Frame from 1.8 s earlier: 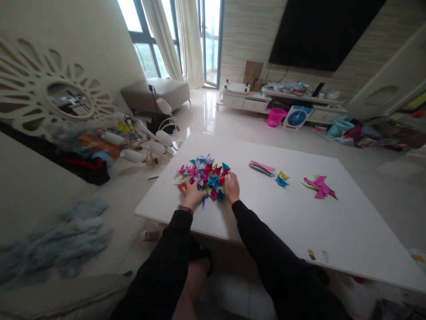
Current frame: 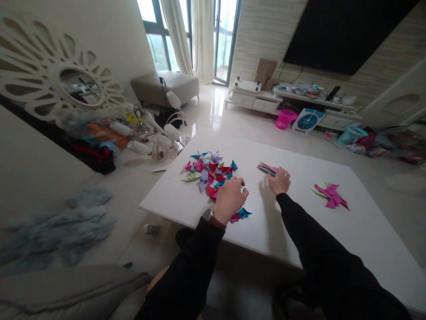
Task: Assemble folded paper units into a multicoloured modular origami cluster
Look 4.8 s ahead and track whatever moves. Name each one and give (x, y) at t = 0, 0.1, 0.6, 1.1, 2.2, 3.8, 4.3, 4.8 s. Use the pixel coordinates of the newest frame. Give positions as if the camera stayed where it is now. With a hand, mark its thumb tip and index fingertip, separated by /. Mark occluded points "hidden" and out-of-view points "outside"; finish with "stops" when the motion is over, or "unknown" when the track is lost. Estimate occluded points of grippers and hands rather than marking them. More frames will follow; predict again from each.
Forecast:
stack of folded coloured papers: (268, 169) (268, 169) (268, 169) (267, 170) (289, 222) hidden hidden hidden
pink and green paper pinwheels: (331, 196) (331, 196) (331, 196) (331, 196) (331, 196) (331, 196) (328, 189) (293, 163)
left hand: (245, 189)/(244, 187) (246, 190)/(246, 189) (249, 190)/(250, 190) (252, 190)/(252, 188) (299, 224)/(285, 208) (247, 191)/(246, 195) (273, 218)/(271, 217) (282, 234)/(280, 231)
right hand: (268, 174)/(270, 168) (272, 181)/(272, 177) (227, 173)/(227, 168) (268, 175)/(270, 168) (286, 207)/(284, 202) (330, 217)/(329, 216) (324, 194)/(323, 191) (296, 168)/(292, 168)

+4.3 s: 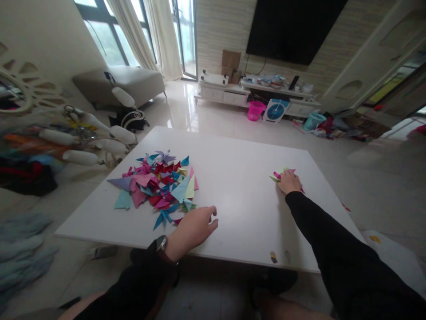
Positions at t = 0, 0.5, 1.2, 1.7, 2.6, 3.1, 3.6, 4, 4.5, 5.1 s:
pile of colourful origami pieces: (157, 183) (157, 183) (157, 183) (158, 182) (160, 180) (159, 178) (156, 180) (153, 175) (156, 184) (149, 183)
pink and green paper pinwheels: (285, 176) (243, 154) hidden hidden hidden hidden hidden hidden hidden hidden
left hand: (216, 220)/(216, 219) (222, 237)/(223, 234) (210, 244)/(212, 232) (184, 217)/(188, 208) (189, 218)/(199, 208) (165, 212)/(176, 200) (195, 196)/(202, 189) (185, 184)/(189, 178) (151, 184)/(154, 183) (154, 231)/(153, 231)
right hand: (282, 181)/(281, 179) (245, 160)/(244, 160) (206, 203)/(206, 200) (241, 230)/(239, 231) (247, 230)/(244, 233) (239, 230)/(237, 232) (234, 233)/(233, 235) unknown

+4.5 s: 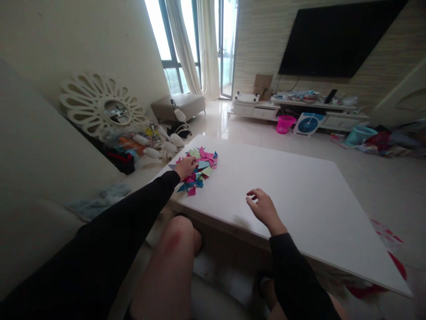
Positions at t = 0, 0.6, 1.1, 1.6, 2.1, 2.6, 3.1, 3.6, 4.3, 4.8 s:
magenta folded paper unit: (192, 191) (195, 191) (247, 201) (242, 198) (239, 201) (248, 203) (245, 206) stops
blue folded paper unit: hidden hidden hidden (199, 182) (199, 182) (200, 180) (211, 182) (221, 184) (240, 193) (240, 193)
left hand: (196, 165)/(197, 166) (194, 193)/(193, 194) (239, 202)/(242, 203) (234, 198)/(236, 199) (233, 199)/(236, 199) (215, 192)/(209, 185) (213, 192)/(207, 188) (230, 199)/(231, 197) (238, 206)/(245, 205) (235, 197)/(241, 197)
right hand: (248, 198)/(246, 198) (252, 202)/(251, 202) (254, 198)/(252, 195) (248, 199)/(246, 200) (248, 204)/(243, 204) (254, 206)/(253, 207) (249, 206)/(249, 207) (248, 201)/(248, 202) stops

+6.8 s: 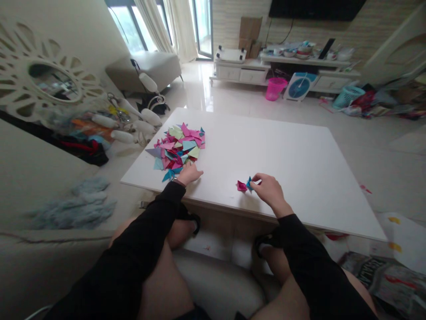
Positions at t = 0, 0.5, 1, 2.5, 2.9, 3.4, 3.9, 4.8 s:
light green folded paper unit: hidden hidden (199, 153) (248, 193) (244, 191) (245, 195) stops
teal folded paper unit: hidden hidden hidden (192, 164) (192, 164) (191, 164) (211, 162) (241, 180)
left hand: (202, 172)/(195, 168) (202, 174)/(202, 176) (205, 161)/(205, 162) (232, 190)/(236, 188) (233, 195)/(236, 192) (209, 173)/(201, 169) (215, 174)/(215, 172) (242, 181)/(240, 175)
right hand: (253, 183)/(252, 183) (253, 181)/(253, 183) (254, 180)/(253, 182) (255, 194)/(253, 195) (253, 191)/(252, 192) (255, 185)/(253, 183) (259, 182)/(257, 182) (251, 179)/(249, 177)

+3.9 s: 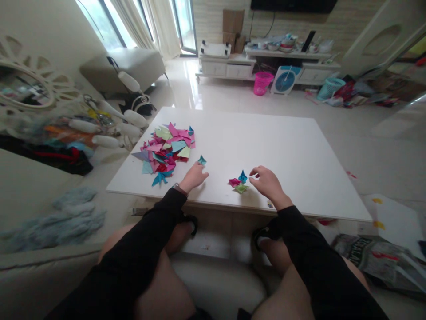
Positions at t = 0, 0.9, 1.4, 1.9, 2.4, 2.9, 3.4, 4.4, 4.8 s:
teal folded paper unit: (202, 161) (234, 177) stops
pink origami crane: hidden hidden hidden hidden (189, 156) (232, 173) (231, 171) (232, 166) (233, 167)
left hand: (207, 173)/(207, 171) (235, 178)/(233, 172) (194, 162)/(185, 160) unknown
right hand: (251, 177)/(250, 177) (244, 175)/(242, 173) (246, 172)/(246, 170) (245, 176)/(244, 174) (242, 176)/(241, 174) (234, 174)/(235, 173) (232, 172)/(234, 174) (233, 170)/(235, 169) (241, 165)/(241, 159)

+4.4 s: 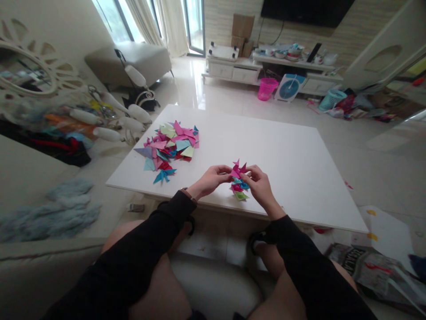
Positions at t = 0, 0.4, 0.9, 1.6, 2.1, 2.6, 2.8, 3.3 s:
pink origami crane: (238, 170) (239, 171) (237, 180) (239, 181) (238, 180) (240, 173) (240, 173) (282, 179)
right hand: (239, 174)/(240, 173) (248, 169)/(248, 163) (243, 172)/(244, 168) (243, 172)/(245, 168) (241, 173)/(243, 172) (253, 168)/(251, 170) (246, 172)/(246, 173) (288, 179)/(287, 180)

